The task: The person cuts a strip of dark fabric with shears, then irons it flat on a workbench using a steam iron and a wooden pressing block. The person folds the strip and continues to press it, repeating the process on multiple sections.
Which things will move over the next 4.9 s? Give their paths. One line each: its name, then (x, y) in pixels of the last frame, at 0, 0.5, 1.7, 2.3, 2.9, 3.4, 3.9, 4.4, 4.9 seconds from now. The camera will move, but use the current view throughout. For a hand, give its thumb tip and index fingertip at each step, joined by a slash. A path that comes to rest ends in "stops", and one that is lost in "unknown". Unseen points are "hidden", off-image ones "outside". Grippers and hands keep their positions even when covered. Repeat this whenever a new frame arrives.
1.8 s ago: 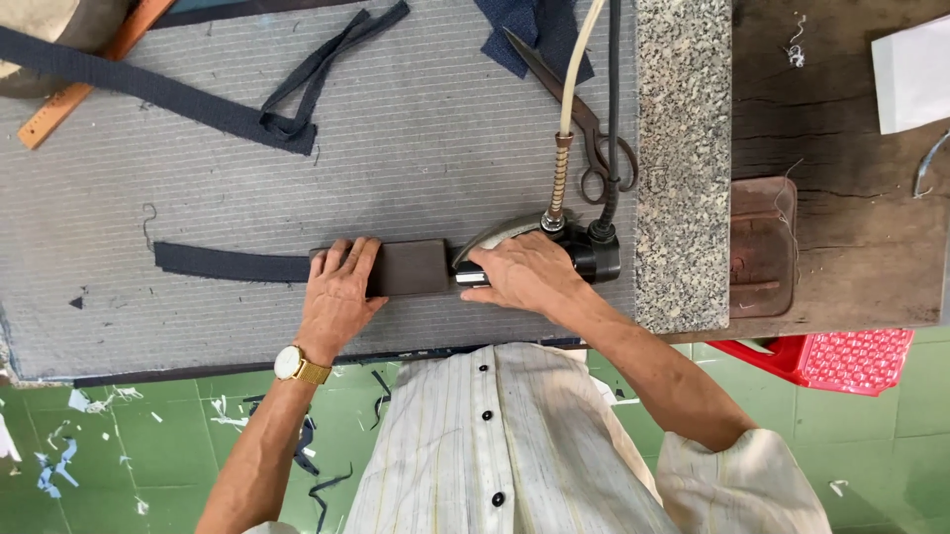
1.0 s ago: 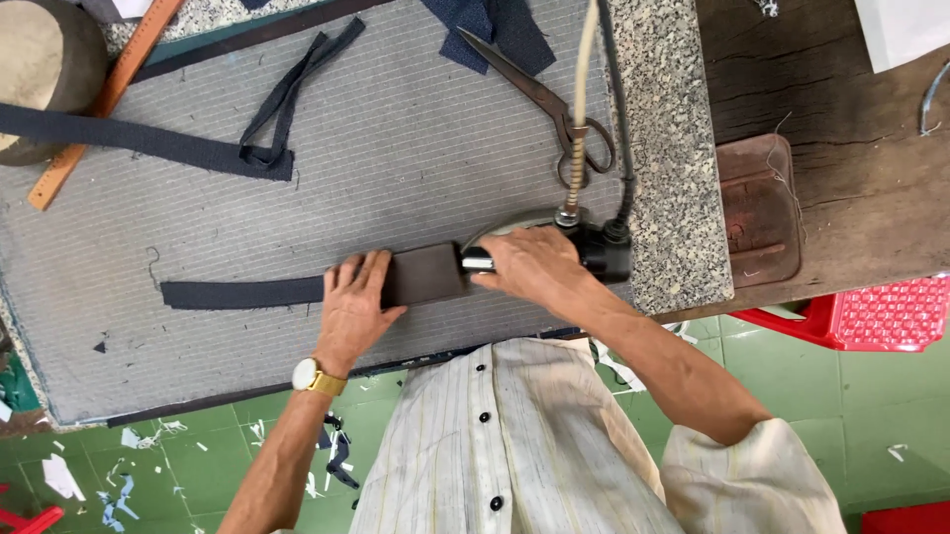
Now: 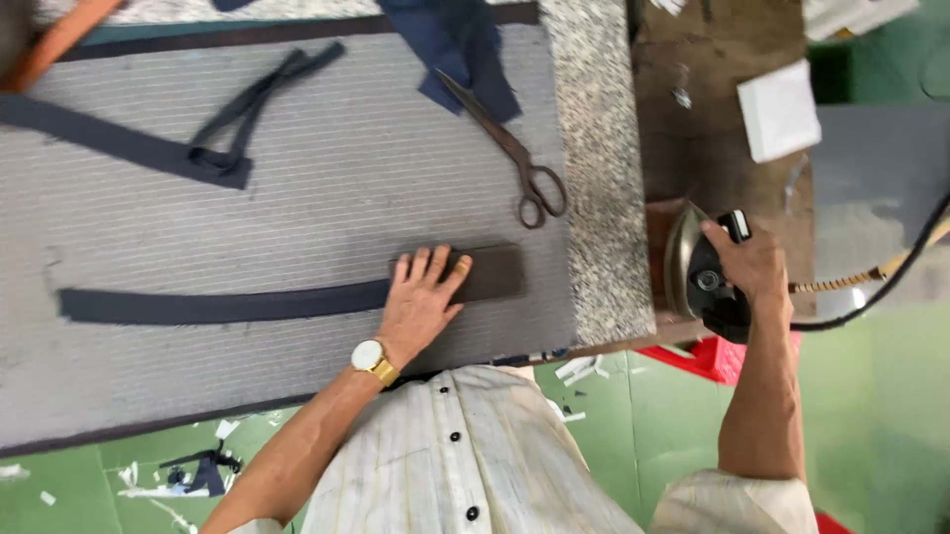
wooden pressing block: (457, 274) (409, 187) (379, 129) stops
wide dark fabric strip: (282, 306) (282, 306) (260, 292) (50, 139) (88, 130) stops
narrow dark fabric strip: (242, 111) (242, 111) (242, 111) (242, 111) (177, 66) (433, 315) (394, 310) (343, 318) (319, 298)
left hand: (460, 305)/(466, 259) (396, 213)/(406, 179) (120, 308)/(133, 295) (185, 111)/(180, 107) (272, 167)/(282, 158) (420, 323)/(423, 329) (308, 341)/(305, 311) (250, 346)/(255, 332) (212, 304)/(219, 294)
right hand: (708, 225)/(724, 241) (705, 208)/(736, 230) (431, 273)/(435, 268) (286, 286)/(281, 273) (396, 310)/(431, 270) (448, 316)/(443, 295) (495, 290)/(477, 277) (451, 309)/(447, 291) (435, 297)/(434, 294)

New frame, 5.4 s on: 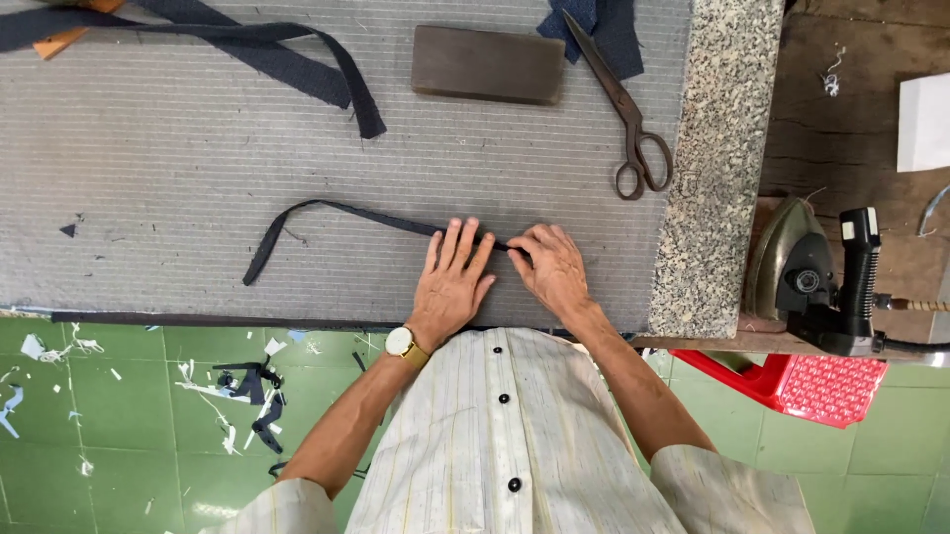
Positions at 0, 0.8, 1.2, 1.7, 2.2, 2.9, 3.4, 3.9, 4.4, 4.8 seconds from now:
left hand: (495, 276)/(493, 234) (492, 282)/(493, 243) (491, 282)/(494, 244) (491, 282)/(492, 246) (479, 255)/(490, 251) (489, 253)/(500, 256) (497, 255)/(514, 255) (493, 259)/(528, 254) (502, 267)/(530, 252) (500, 271)/(527, 253)
right hand: (511, 250)/(513, 248) (513, 251)/(512, 248) (512, 251)/(513, 247) (512, 252)/(511, 248) (522, 254)/(518, 246) (541, 253)/(536, 251) (545, 253)/(544, 251) (550, 253)/(549, 249) (553, 269)/(539, 252) (552, 269)/(541, 250)

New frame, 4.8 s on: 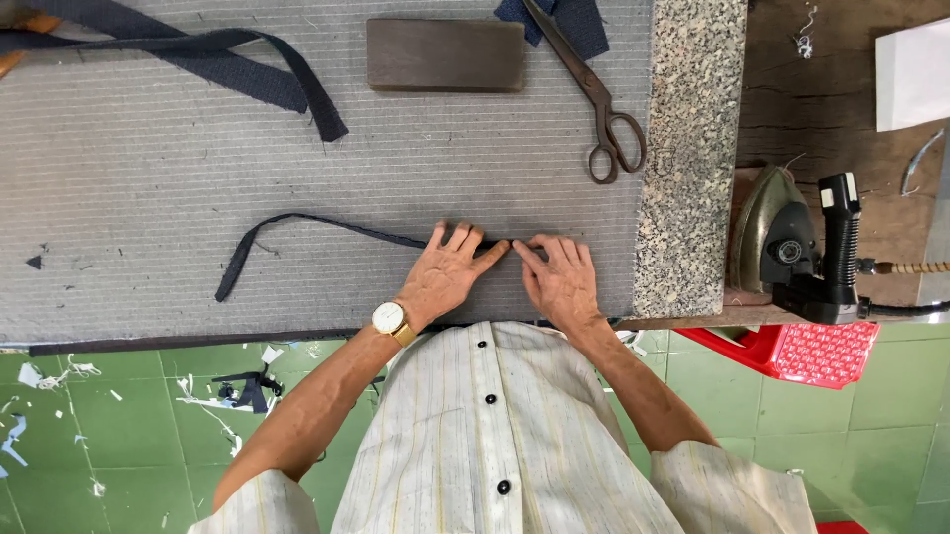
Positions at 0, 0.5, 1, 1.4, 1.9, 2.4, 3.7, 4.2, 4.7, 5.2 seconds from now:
steam iron: (793, 249) (793, 249) (794, 248) (787, 256) (707, 291) (605, 280) (591, 254) (573, 246) (547, 241) (522, 245)
narrow dark fabric strip: (368, 233) (366, 229) (359, 226) (353, 227) (349, 229) (347, 225) (348, 227) (350, 230) (356, 232) (354, 248)
left hand: (476, 268)/(502, 247) (476, 273)/(504, 247) (460, 267)/(504, 242) (473, 270)/(504, 245) (475, 265)/(503, 243) (485, 271)/(507, 245) (478, 277)/(500, 247) (457, 257)/(458, 244) (447, 255)/(450, 254) (400, 258)/(400, 255)
right hand: (528, 262)/(514, 244) (691, 219)/(695, 193) (806, 212)/(866, 183) (800, 217)/(818, 206) (690, 267)/(717, 231) (566, 288)/(560, 244) (557, 279)/(545, 243) (538, 273)/(523, 240) (493, 283)/(494, 245) (472, 288)/(467, 251)

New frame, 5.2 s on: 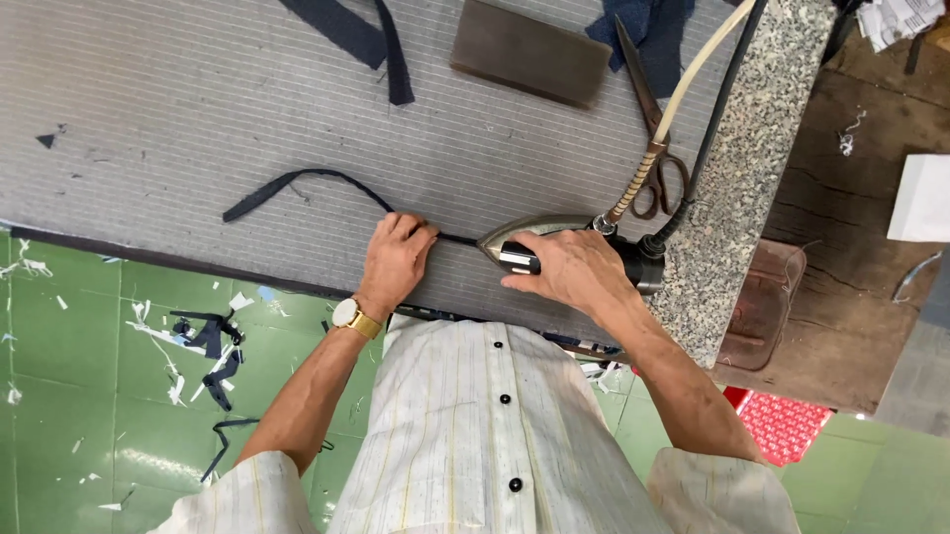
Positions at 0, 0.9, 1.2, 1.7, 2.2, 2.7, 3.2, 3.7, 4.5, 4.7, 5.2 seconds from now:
steam iron: (567, 254) (508, 238) (480, 233) (438, 226) (403, 220) (359, 209) (319, 203) (274, 192) (241, 180) (231, 178) (205, 171)
narrow dark fabric strip: (393, 214) (396, 229) (390, 227) (363, 222) (338, 215) (304, 208) (266, 198) (240, 191) (204, 180) (199, 180) (182, 175)
left hand: (435, 236)/(436, 233) (388, 230)/(391, 229) (383, 227)/(385, 226) (342, 217)/(343, 220) (298, 201)/(299, 205) (272, 196)/(276, 197) (244, 194)/(248, 186) (216, 185)/(225, 186) (165, 172)/(177, 179) stops
right hand: (512, 282)/(513, 245) (452, 267)/(451, 230) (423, 262)/(422, 225) (386, 253)/(386, 217) (349, 246)/(354, 208) (305, 236)/(312, 201) (260, 225)/(271, 187) (210, 214)/(229, 179) (176, 206)/(205, 168) (164, 204)/(197, 167) (145, 192)/(168, 160)

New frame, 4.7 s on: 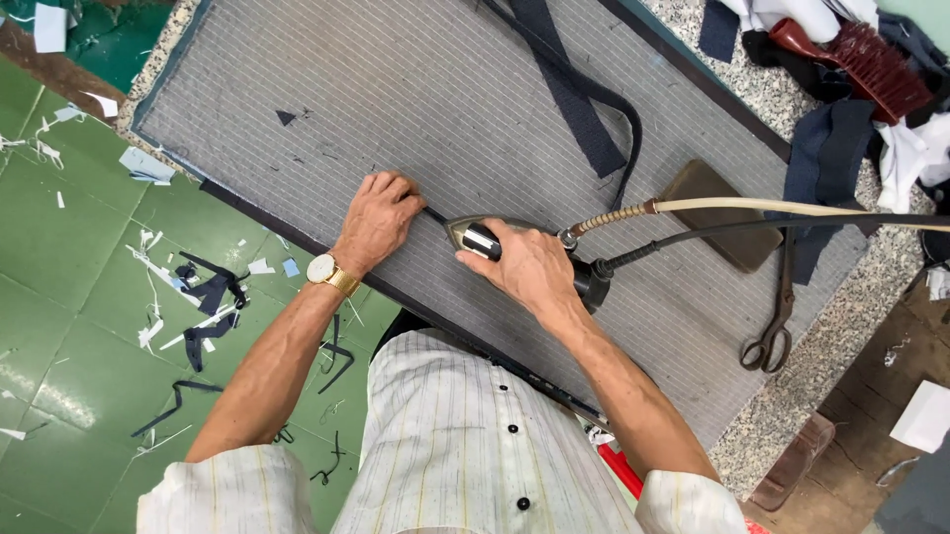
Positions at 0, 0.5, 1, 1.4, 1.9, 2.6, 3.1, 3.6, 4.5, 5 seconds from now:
steam iron: (527, 257) (504, 242) (498, 232) (490, 222) (471, 208) (464, 204) (467, 215) (475, 213) (505, 255) (569, 304)
wooden pressing block: (721, 215) (721, 215) (721, 215) (721, 215) (721, 215) (708, 236) (662, 315) (344, 332) (341, 177) (415, 211)
narrow dark fabric strip: (441, 220) (428, 209) (425, 208) (454, 232) (491, 261) stops
left hand: (419, 204)/(419, 209) (412, 199)/(411, 204) (409, 197)/(410, 202) (387, 254)/(371, 267) (651, 280)/(673, 256) (650, 297)/(657, 252) (600, 372)/(600, 347) (355, 370)/(353, 305) (332, 212)/(358, 150) (400, 242)/(436, 189)
right hand: (464, 259)/(485, 228) (447, 241)/(462, 213) (443, 233)/(455, 206) (431, 225)/(441, 199) (411, 208)/(419, 192) (406, 215)/(415, 186) (404, 224)/(419, 187) (421, 219)/(426, 190) (464, 245)/(471, 240) (530, 301)/(536, 286)

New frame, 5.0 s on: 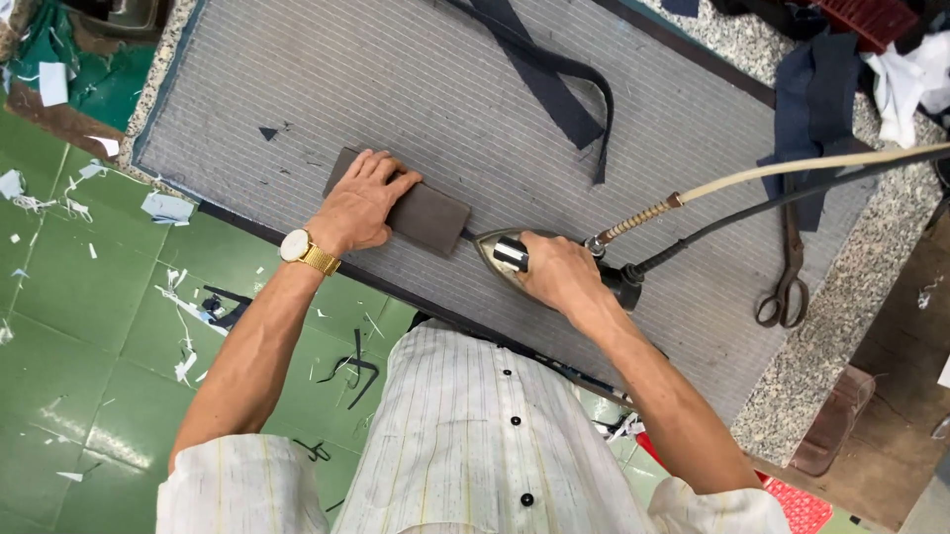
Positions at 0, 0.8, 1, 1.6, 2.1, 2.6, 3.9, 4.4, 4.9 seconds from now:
steam iron: (555, 270) (589, 277) (598, 282) (666, 304) (766, 367) (789, 388) (814, 389) (806, 393) (807, 403)
wooden pressing block: (398, 202) (420, 214) (425, 218) (444, 232) (508, 259) (532, 271) (484, 249) stops
narrow dark fabric strip: (471, 236) (471, 236) (471, 236) (471, 236) (471, 236) (471, 236) (508, 271) stops
left hand: (387, 234)/(415, 178) (410, 248)/(443, 193) (415, 252)/(447, 196) (437, 261)/(467, 208) (500, 289)/(535, 240) (529, 303)/(565, 251) (655, 327)/(664, 326) (666, 335)/(673, 336) (663, 340)/(674, 335)
right hand: (515, 272)/(521, 257) (528, 287)/(546, 274) (539, 291)/(555, 278) (612, 287)/(628, 283) (735, 346)/(749, 346) (760, 365)/(768, 357) (784, 374)/(788, 355) (775, 380)/(778, 356) (767, 402)/(772, 362)

